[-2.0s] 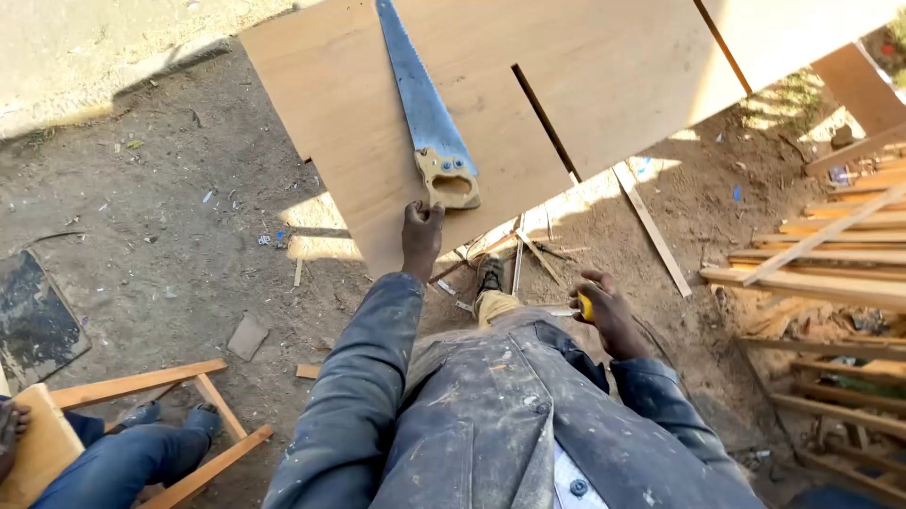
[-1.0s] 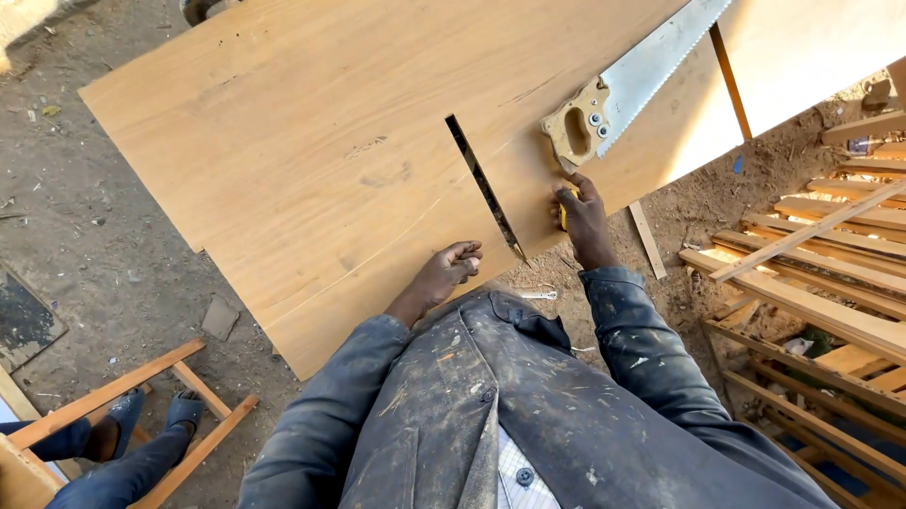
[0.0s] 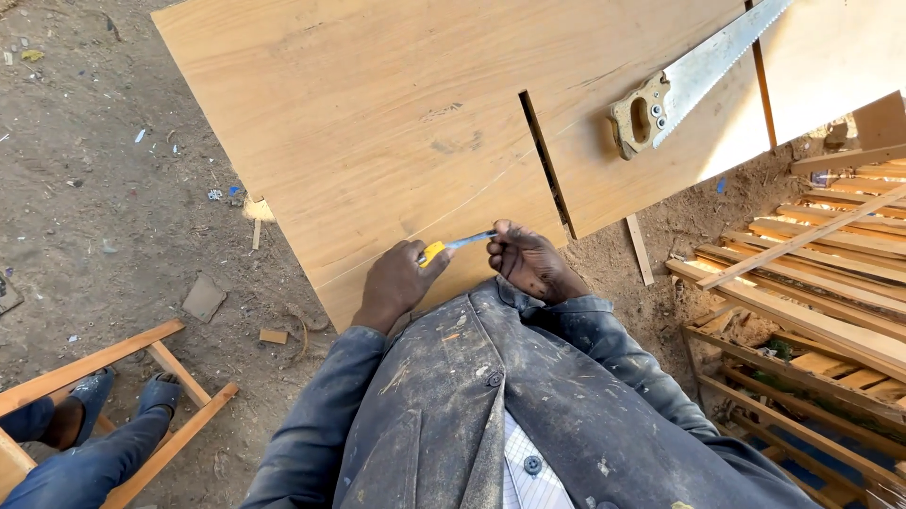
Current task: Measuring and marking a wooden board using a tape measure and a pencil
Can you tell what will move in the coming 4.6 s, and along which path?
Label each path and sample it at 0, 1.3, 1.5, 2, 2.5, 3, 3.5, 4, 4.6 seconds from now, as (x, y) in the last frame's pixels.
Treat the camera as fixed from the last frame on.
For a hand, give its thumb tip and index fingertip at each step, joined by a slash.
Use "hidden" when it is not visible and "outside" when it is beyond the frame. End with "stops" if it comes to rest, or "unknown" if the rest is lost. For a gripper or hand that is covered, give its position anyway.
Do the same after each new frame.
yellow tape measure: (430, 254) (296, 299) (300, 301) (303, 302) (304, 302) (305, 302) (363, 276) (403, 294) (441, 346)
left hand: (452, 253)/(431, 260) (305, 299)/(310, 297) (311, 301)/(318, 298) (309, 303)/(320, 301) (309, 301)/(320, 300) (318, 305)/(322, 303) (359, 247)/(362, 251) (396, 263)/(400, 268) (433, 322)/(439, 322)
right hand: (499, 228)/(498, 229) (559, 187)/(563, 193) (559, 187)/(564, 194) (560, 188)/(564, 194) (560, 188)/(564, 195) (574, 192)/(572, 196) (543, 216)/(541, 217) (521, 228)/(520, 229) (510, 217)/(511, 222)

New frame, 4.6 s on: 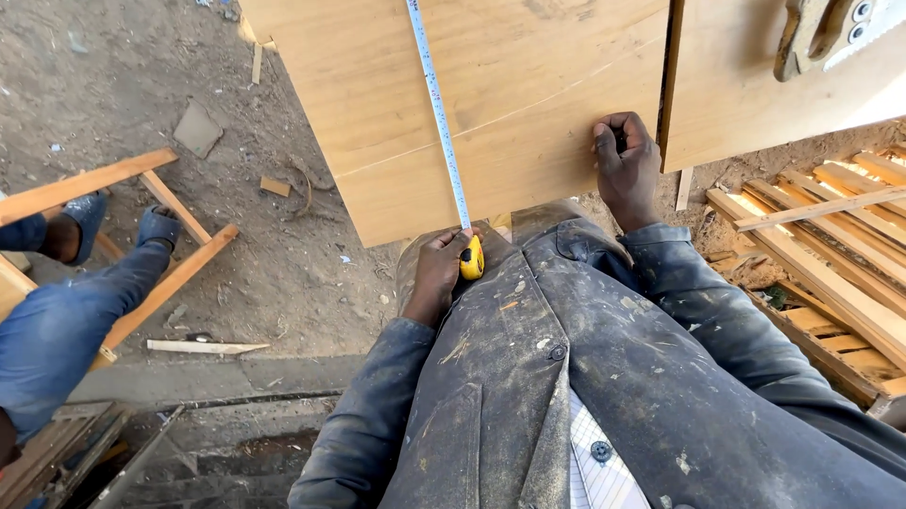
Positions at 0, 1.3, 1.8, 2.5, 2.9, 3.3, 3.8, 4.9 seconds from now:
yellow tape measure: (471, 257) (461, 261) (453, 251) (435, 252) (411, 237) (401, 239) (409, 224) (602, 234)
left hand: (468, 230)/(474, 230) (464, 236)/(466, 235) (457, 223)/(463, 220) (443, 226)/(450, 227) (414, 213)/(421, 214) (401, 213)/(408, 211) (410, 194)/(420, 195) (615, 225)/(617, 196)
right hand: (600, 125)/(597, 132) (602, 129)/(600, 126) (574, 176)/(577, 158) (537, 257)/(542, 240) (513, 260)/(519, 240) (496, 258)/(501, 236) (511, 255)/(513, 235) (597, 250)/(602, 187)

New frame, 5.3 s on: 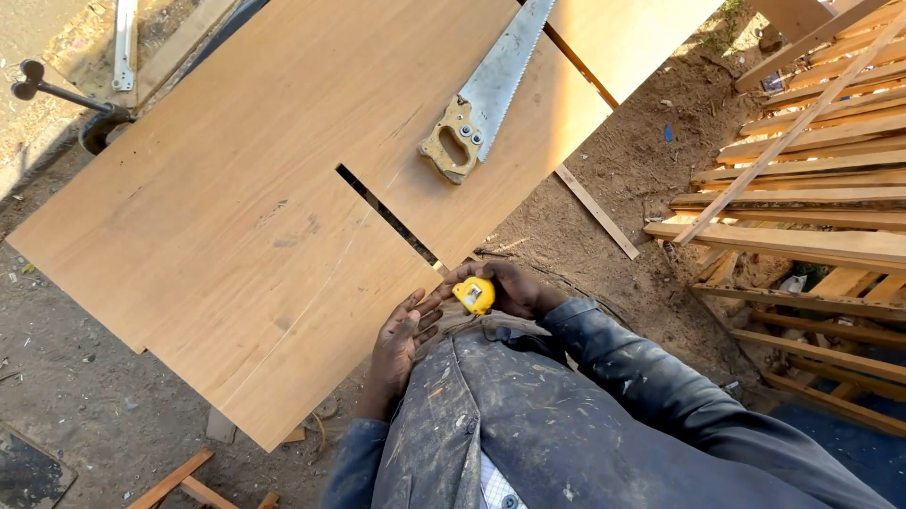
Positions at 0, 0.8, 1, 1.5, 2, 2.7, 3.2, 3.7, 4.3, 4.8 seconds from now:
hand saw with wooden handle: (494, 85) (494, 85) (494, 85) (494, 85) (494, 85) (494, 85) (494, 85) (425, 178) (358, 294) (249, 381)
yellow tape measure: (474, 294) (517, 345) hidden hidden hidden hidden hidden hidden hidden hidden
large slotted wooden board: (382, 134) (382, 134) (382, 134) (385, 127) (405, 109) (370, 202) (354, 209) (370, 199) stops
left hand: (418, 315)/(423, 291) (321, 349)/(319, 336) (272, 382)/(264, 370) (253, 399)/(262, 401) (275, 400)/(283, 398) outside outside (265, 411)/(252, 401) (297, 379)/(288, 375) (142, 388)/(121, 375)
right hand: (476, 275)/(445, 279) (518, 352)/(503, 335) (511, 351)/(498, 337) (518, 213)/(538, 216) (507, 193)/(509, 202) (436, 317)/(444, 316) (437, 299)/(476, 293) (377, 252)/(400, 251) (342, 368)/(353, 363) (393, 356)/(368, 337)

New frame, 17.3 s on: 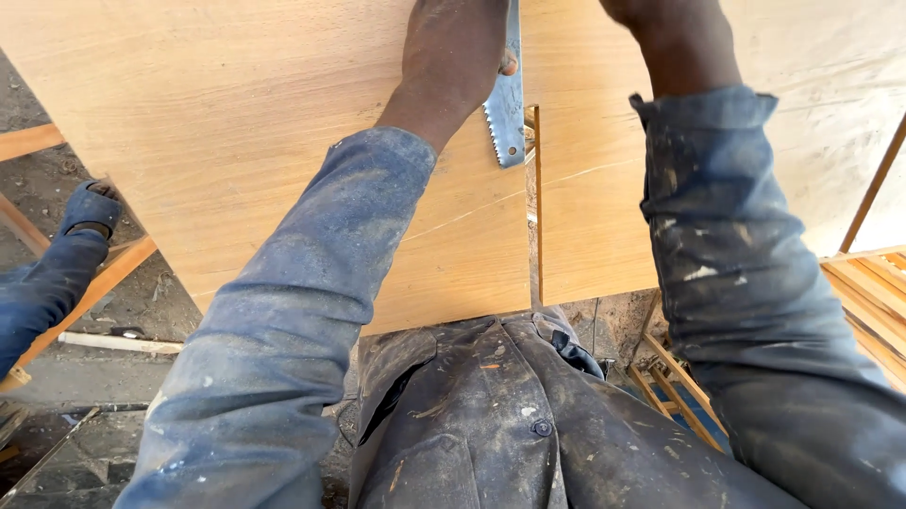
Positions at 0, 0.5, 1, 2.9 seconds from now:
hand saw with wooden handle: (507, 64) (506, 53) (502, 55) (488, 12)
black pencil: hidden hidden (589, 83) outside
left hand: (491, 68)/(494, 36) (506, 61)/(484, 47) (491, 60)/(476, 69) (490, 72)/outside

